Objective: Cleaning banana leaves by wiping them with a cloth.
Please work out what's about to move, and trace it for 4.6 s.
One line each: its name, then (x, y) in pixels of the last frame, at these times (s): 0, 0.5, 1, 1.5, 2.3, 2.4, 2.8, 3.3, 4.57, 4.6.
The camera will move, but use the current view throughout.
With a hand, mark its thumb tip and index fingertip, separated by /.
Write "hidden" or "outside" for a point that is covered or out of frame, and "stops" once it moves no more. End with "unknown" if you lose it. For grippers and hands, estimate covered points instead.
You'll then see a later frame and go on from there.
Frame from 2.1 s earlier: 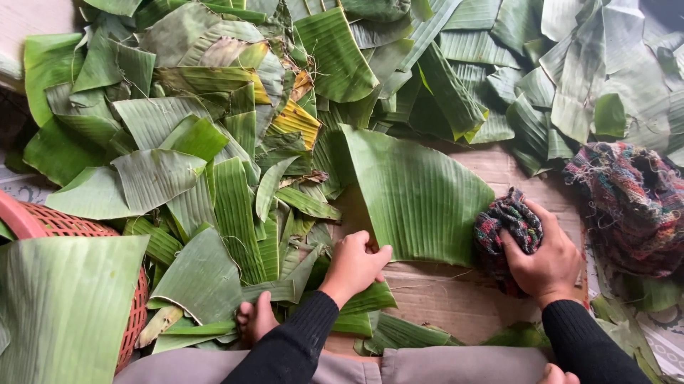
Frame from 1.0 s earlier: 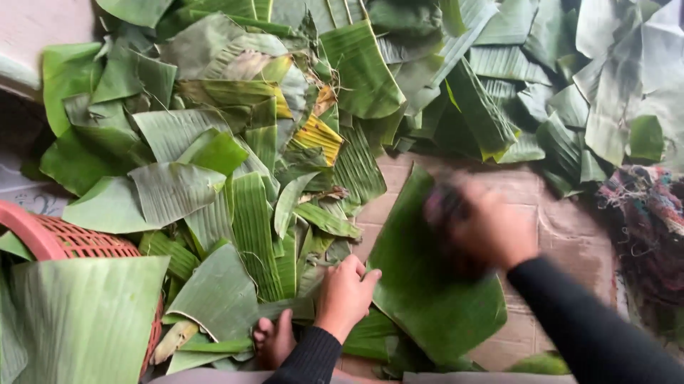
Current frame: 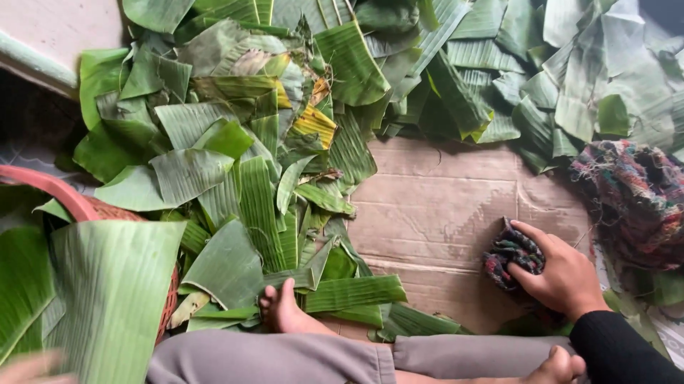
narrow split banana leaf piece: (351, 155) (351, 155) (351, 155) (359, 136) (394, 153) (440, 206) (371, 229) (392, 223) (379, 197) (376, 202)
left hand: (153, 369)/(146, 347) (347, 369)/(355, 366) (337, 350)/(354, 338) (365, 170)/(343, 153) (378, 218)/(376, 220) (394, 245)/(390, 247) (264, 180)/(282, 190) (383, 275)/(373, 296) (336, 212)/(338, 213) (340, 226)/(338, 225)

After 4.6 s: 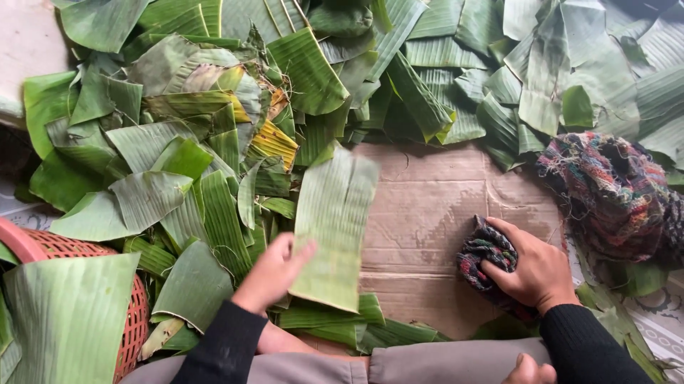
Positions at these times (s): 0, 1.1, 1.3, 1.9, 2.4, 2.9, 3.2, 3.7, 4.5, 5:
dark multicolored wiping cloth: (485, 255) (487, 253) (487, 253) (490, 250) (490, 251) (493, 239) (501, 250) (496, 254) (490, 254) (490, 252)
narrow split banana leaf piece: (333, 224) (371, 218) (374, 214) (382, 217) (333, 202) (431, 277) (407, 263) (389, 251) (369, 192) (393, 220)
left hand: (304, 247)/(306, 244) (357, 276)/(366, 277) (364, 271)/(375, 275) (388, 270)/(390, 275) (294, 217)/(294, 219) (349, 245)/(358, 244) (337, 250)/(345, 241) (324, 238)/(330, 232) (308, 222)/(309, 206) (340, 254)/(333, 261)
right hand: (489, 266)/(490, 216) (492, 264)/(491, 216) (492, 265)/(492, 216) (493, 262)/(494, 216) (494, 263)/(495, 216) (504, 265)/(498, 218) (495, 266)/(494, 219) stops

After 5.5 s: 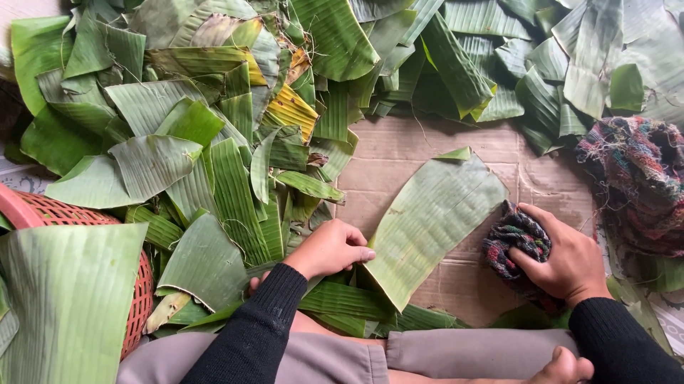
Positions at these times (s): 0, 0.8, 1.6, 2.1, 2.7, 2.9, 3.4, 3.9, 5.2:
narrow split banana leaf piece: (433, 222) (420, 205) (419, 200) (420, 191) (420, 191) (419, 190) (421, 190) (420, 188) (426, 190)
left hand: (368, 255)/(365, 257) (364, 242)/(349, 254) (360, 242)/(352, 254) (360, 230)/(355, 238) (358, 229)/(354, 240) (360, 230)/(353, 241) (361, 229)/(352, 239) (362, 228)/(352, 239) (361, 230)/(356, 243)

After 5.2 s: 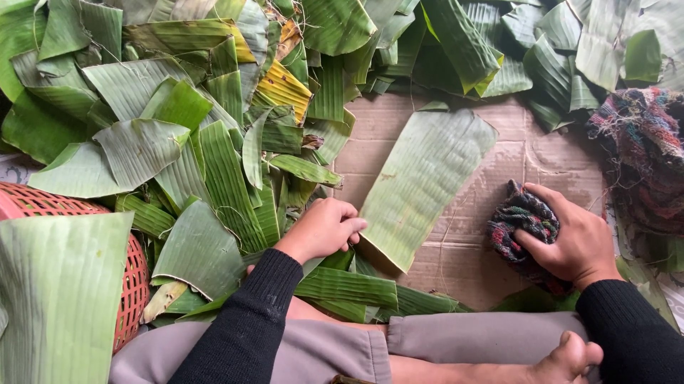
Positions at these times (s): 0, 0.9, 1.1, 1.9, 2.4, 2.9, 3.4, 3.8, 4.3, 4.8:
narrow split banana leaf piece: (425, 181) (433, 190) (434, 190) (425, 180) (405, 158) (409, 154) (403, 154) (416, 165) (410, 160) (406, 155)
left hand: (360, 224)/(355, 237) (368, 229)/(353, 235) (368, 229)/(354, 239) (370, 225)/(351, 227) (351, 206)/(351, 224) (361, 207)/(350, 220) (357, 204)/(350, 216) (363, 213)/(356, 227) (351, 202)/(350, 223) (352, 202)/(355, 218)

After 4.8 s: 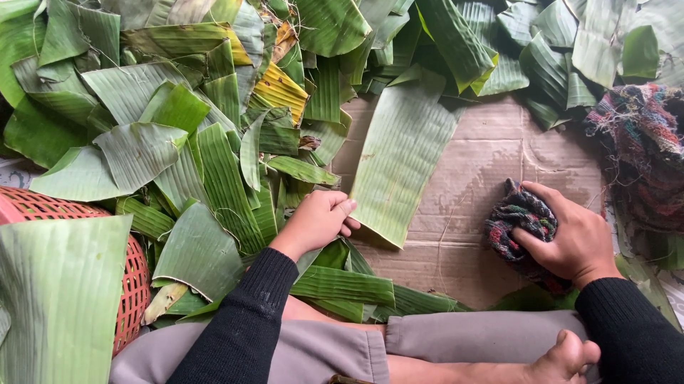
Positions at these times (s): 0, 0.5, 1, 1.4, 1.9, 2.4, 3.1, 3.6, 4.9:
narrow split banana leaf piece: (403, 157) (404, 159) (404, 159) (405, 156) (416, 178) stops
left hand: (350, 204)/(353, 220) (356, 207)/(347, 218) (350, 206)/(349, 214) (350, 203)/(343, 213) (361, 222)/(346, 230) (351, 207)/(347, 226) (358, 220)/(344, 226) (348, 213)/(346, 219) (356, 218)/(343, 226)

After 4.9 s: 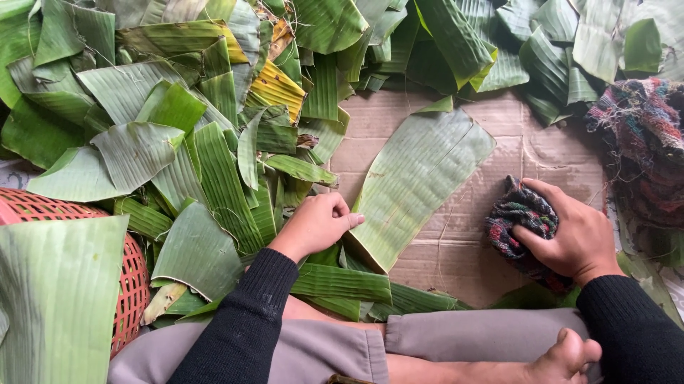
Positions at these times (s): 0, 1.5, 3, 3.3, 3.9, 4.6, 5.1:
dark multicolored wiping cloth: (519, 220) (520, 219) (451, 142) (455, 151) (543, 143) (531, 207) (538, 214)
narrow split banana leaf piece: (420, 181) (420, 180) (399, 199) (411, 202) (411, 198) (434, 234) outside
left hand: (357, 217)/(344, 225) (347, 215)/(346, 221) (365, 230)/(347, 242) (366, 230)/(348, 239) (380, 264)/(381, 242) (363, 290)/(368, 280) (278, 281)/(272, 272)
right hand: (522, 232)/(527, 179) (522, 231)/(527, 178) (429, 171)/(434, 139) (451, 171)/(459, 140) (519, 167)/(538, 125) (533, 226)/(536, 175) (538, 222)/(567, 180)

